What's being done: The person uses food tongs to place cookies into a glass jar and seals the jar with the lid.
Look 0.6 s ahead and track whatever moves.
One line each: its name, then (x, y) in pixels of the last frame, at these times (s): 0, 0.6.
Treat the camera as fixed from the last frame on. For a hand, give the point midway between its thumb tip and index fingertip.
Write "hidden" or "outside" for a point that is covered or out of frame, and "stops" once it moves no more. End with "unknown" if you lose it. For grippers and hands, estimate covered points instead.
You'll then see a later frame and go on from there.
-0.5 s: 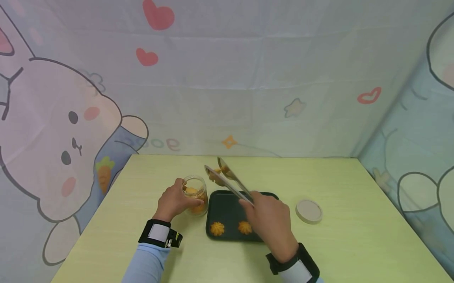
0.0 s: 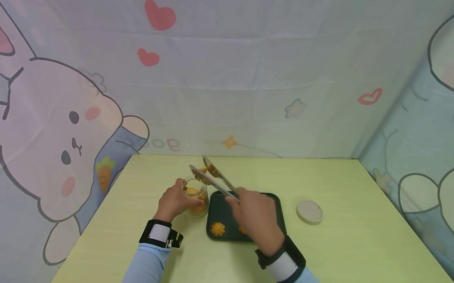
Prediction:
orange swirl cookie: (202, 171) (191, 187)

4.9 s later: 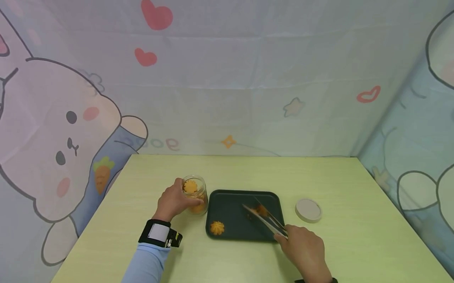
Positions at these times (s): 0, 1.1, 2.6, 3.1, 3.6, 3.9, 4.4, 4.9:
metal food tongs: (273, 224) (270, 218) (253, 199) (237, 187) (219, 185) (214, 188) (223, 189) (229, 189)
orange swirl cookie: (260, 211) (256, 204) (234, 185) (215, 176) (199, 176) (191, 187) stops
right hand: (282, 231) (278, 222) (263, 206) (250, 198) (235, 195) (231, 196) (238, 197) (244, 196)

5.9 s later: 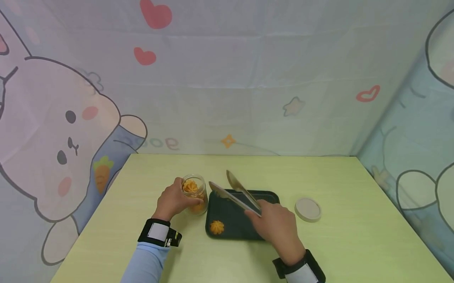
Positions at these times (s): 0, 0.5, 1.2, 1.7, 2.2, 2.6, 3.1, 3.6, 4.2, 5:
metal food tongs: (243, 199) (243, 218) (250, 216) (250, 214) (251, 213) (251, 212) (254, 209) (256, 205) (255, 201) (235, 184)
orange swirl cookie: (217, 227) (217, 227) (228, 207) (231, 202) (234, 200) (237, 199) (242, 195) (243, 190) (239, 186) (216, 170)
right hand: (256, 204) (255, 220) (263, 223) (261, 220) (261, 219) (262, 218) (265, 215) (266, 212) (265, 209) (248, 194)

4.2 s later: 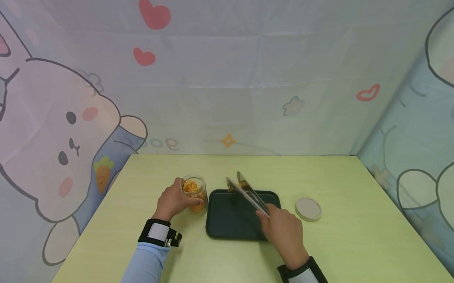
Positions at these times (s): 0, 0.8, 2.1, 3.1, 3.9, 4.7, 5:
metal food tongs: (255, 200) (235, 184) (223, 185) (219, 184) (237, 185) (268, 208) (273, 214)
orange swirl cookie: (239, 186) (216, 170) (196, 185) stops
right hand: (265, 209) (248, 194) (238, 194) (232, 191) (249, 193) (276, 210) (280, 216)

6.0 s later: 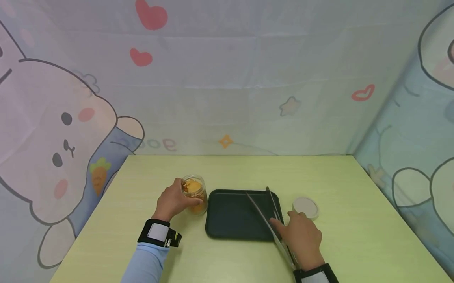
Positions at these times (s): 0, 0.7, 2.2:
round white jar lid: (305, 207) (303, 208) (292, 191)
right hand: (282, 213) (306, 194) (293, 189)

